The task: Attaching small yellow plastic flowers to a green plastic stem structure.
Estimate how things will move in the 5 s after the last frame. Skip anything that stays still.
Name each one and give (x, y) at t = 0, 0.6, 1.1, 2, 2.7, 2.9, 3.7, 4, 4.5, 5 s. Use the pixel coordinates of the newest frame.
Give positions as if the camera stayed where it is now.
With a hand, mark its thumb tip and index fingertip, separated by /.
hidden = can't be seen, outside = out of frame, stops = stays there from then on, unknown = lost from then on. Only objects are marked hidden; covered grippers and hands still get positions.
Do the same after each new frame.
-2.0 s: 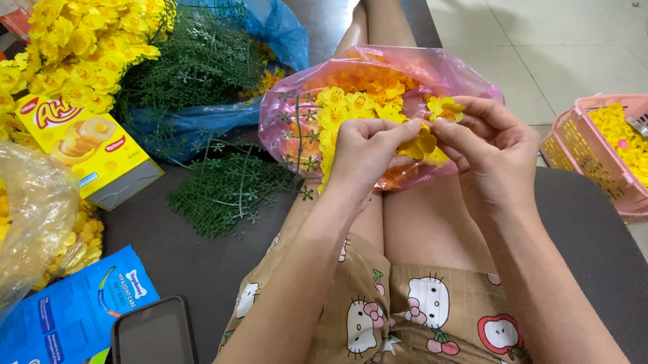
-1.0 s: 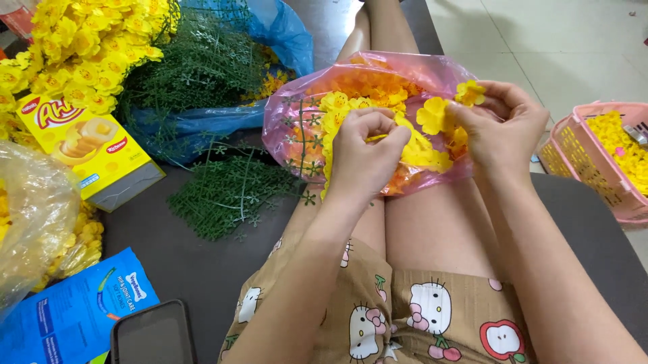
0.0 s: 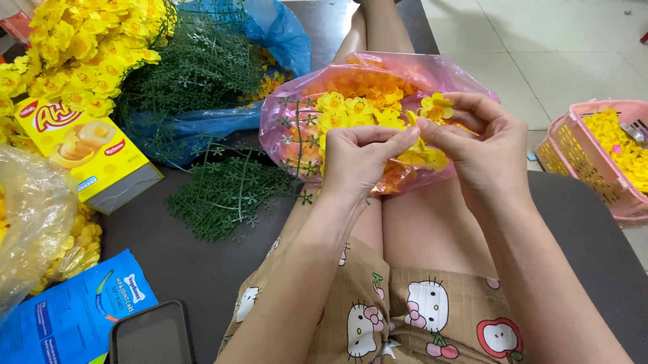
layered yellow plastic flower: (436, 107) (444, 105) (499, 105) (405, 131) (425, 118) (439, 121) (499, 114) (495, 115) (496, 109) (481, 111)
stack of medium yellow petals: (413, 121) (425, 131) (460, 124) hidden hidden hidden hidden hidden hidden hidden
left hand: (418, 130)/(414, 130) (429, 138)/(420, 141) (412, 159)/(403, 127) (401, 118)/(396, 117) (410, 117)/(412, 105) (414, 115)/(414, 107) (441, 143)/(432, 128) (438, 149)/(436, 123) (442, 108)/(434, 106) (437, 125)/(430, 124)
right hand: (417, 125)/(439, 103) (431, 137)/(447, 98) (474, 118)/(503, 102) (407, 145)/(416, 137) (416, 124)/(443, 98) (424, 127)/(422, 117) (481, 111)/(481, 108) (477, 111)/(475, 110) (458, 125)/(478, 103) (449, 128)/(462, 100)

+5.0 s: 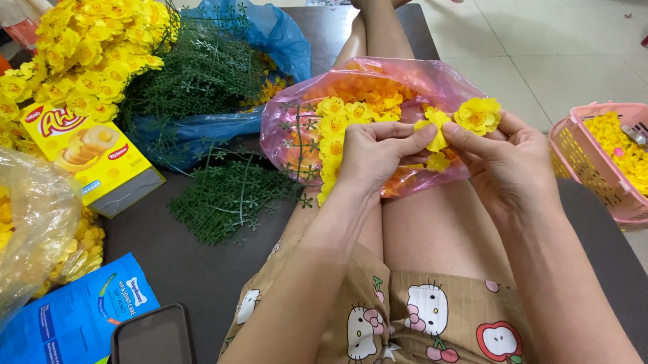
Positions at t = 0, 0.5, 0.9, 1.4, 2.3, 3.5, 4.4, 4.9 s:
green plastic stem with yellow flowers: (328, 140) (328, 140) (328, 140) (328, 140) (328, 140) (328, 140) (354, 133) (349, 141)
layered yellow plastic flower: (478, 115) (475, 116) (480, 117) (467, 106) (424, 126) (431, 126) (393, 192) (377, 188)
stack of large yellow petals: (433, 131) (432, 130) (432, 133) (428, 150) stops
left hand: (435, 130)/(429, 128) (433, 141)/(435, 135) (409, 132)/(416, 136) (394, 121)/(388, 124) (414, 123)/(421, 116) (358, 110)/(364, 114) (366, 179)/(388, 178) (356, 187)/(370, 173)
right hand: (447, 132)/(460, 105) (433, 133)/(450, 113) (443, 135)/(460, 118) (452, 108)/(450, 103) (417, 137)/(427, 134) (429, 136)/(436, 112) (391, 207)/(393, 183) (375, 195)/(384, 185)

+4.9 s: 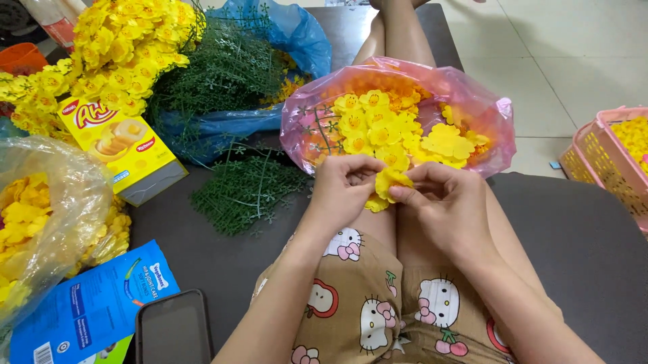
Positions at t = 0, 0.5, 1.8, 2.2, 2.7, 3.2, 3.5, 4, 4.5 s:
layered yellow plastic flower: (392, 183) (392, 183) (394, 179) (392, 178) (417, 186) stops
layered yellow plastic flower: hidden hidden hidden (406, 86) (442, 108) (433, 113) (438, 115) (440, 120) (456, 115)
left hand: (371, 181)/(386, 168) (379, 178)/(389, 171) (380, 176)/(389, 170) (382, 173)/(388, 169) (444, 101)/(430, 95) (428, 111)/(419, 108) (427, 113)/(427, 108) (432, 115)/(438, 111) (420, 113)/(423, 101)
right hand: (390, 189)/(400, 180) (394, 190)/(400, 176) (407, 104)/(405, 92) (421, 92)/(415, 86) (447, 117)/(445, 116) (453, 111)/(451, 112) (451, 112)/(449, 113) (447, 116)/(448, 116) (462, 113)/(462, 109)

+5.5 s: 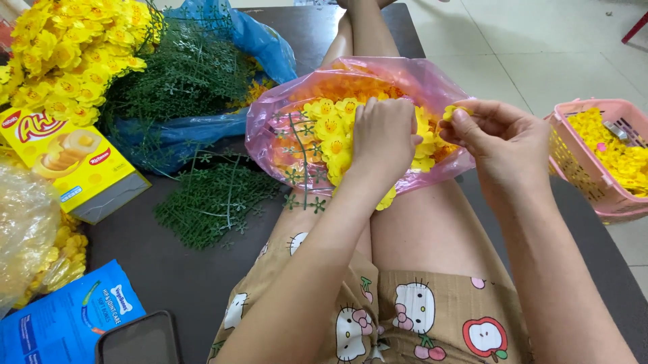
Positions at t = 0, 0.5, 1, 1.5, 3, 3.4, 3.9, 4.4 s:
layered yellow plastic flower: (452, 113) (443, 118) (459, 115) (456, 108) (420, 119) (424, 121) (433, 122) (469, 118)
left hand: (419, 137)/(409, 131) (415, 137)/(417, 128) (426, 130)/(415, 128) (429, 124)/(414, 114) (420, 120)/(415, 115) (419, 116)/(416, 123) (412, 114)/(411, 109) (431, 142)/(423, 139)
right hand: (453, 113)/(453, 107) (448, 115)/(446, 110) (443, 123)/(456, 109) (428, 124)/(454, 102) (420, 132)/(429, 129) (422, 125)/(430, 127) (426, 122)/(426, 118) (470, 108)/(467, 111)

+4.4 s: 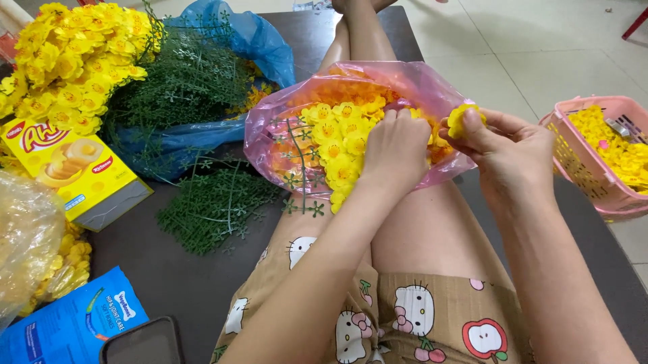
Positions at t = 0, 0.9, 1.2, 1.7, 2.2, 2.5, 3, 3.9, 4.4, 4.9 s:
layered yellow plastic flower: (464, 120) (461, 116) (451, 113) (451, 107) (391, 122) (386, 129) (391, 143) (399, 140) (404, 131) (393, 134)
large yellow petal layer: hidden (419, 125) (415, 112) (400, 105) (383, 122) (382, 130) hidden hidden hidden hidden
left hand: (428, 144)/(419, 142) (424, 124)/(412, 127) (424, 123)/(418, 114) (397, 98)/(381, 98) (375, 110)/(376, 113) (377, 121)/(378, 115) (388, 134)/(391, 126) (393, 141)/(389, 133) (392, 130)/(390, 129) (372, 139)/(375, 141)
right hand: (464, 110)/(462, 113) (439, 123)/(457, 107) (423, 118)/(450, 98) (418, 120)/(448, 97) (386, 134)/(396, 120) (382, 143)/(388, 131) (384, 148)/(392, 140) (399, 150)/(412, 141) (398, 134)/(412, 122) (389, 137)/(401, 118)

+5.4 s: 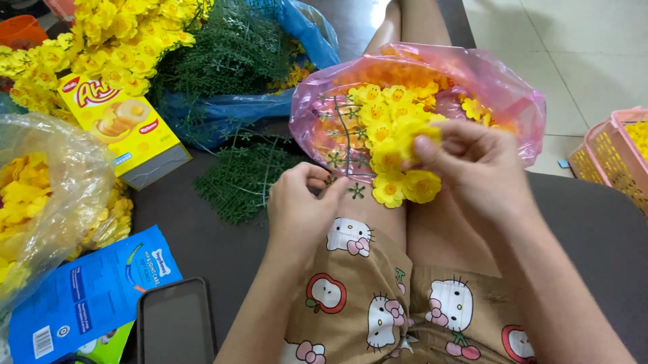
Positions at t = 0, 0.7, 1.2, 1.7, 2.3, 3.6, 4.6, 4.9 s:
green plastic stem with yellow flowers: (379, 136) (396, 121) (400, 116) (408, 110) (403, 111) (375, 116) stops
layered yellow plastic flower: (418, 142) (379, 186) (387, 182) (392, 182) (389, 177) (352, 166) stops
small yellow flower piece: hidden hidden hidden hidden hidden (453, 90) (447, 116) (450, 121)
left hand: (349, 178)/(332, 183) (380, 179)/(378, 156) (379, 181)/(379, 160) (379, 184)/(387, 169) (376, 175)/(384, 165) (443, 85)/(441, 76) (437, 116)/(437, 104) (443, 120)/(442, 117)
right hand: (414, 146)/(409, 135) (372, 189)/(380, 186) (383, 185)/(392, 185) (387, 186)/(399, 182) (388, 173)/(404, 167) (462, 100)/(458, 94) (477, 126)/(485, 113) (482, 121)/(489, 105)

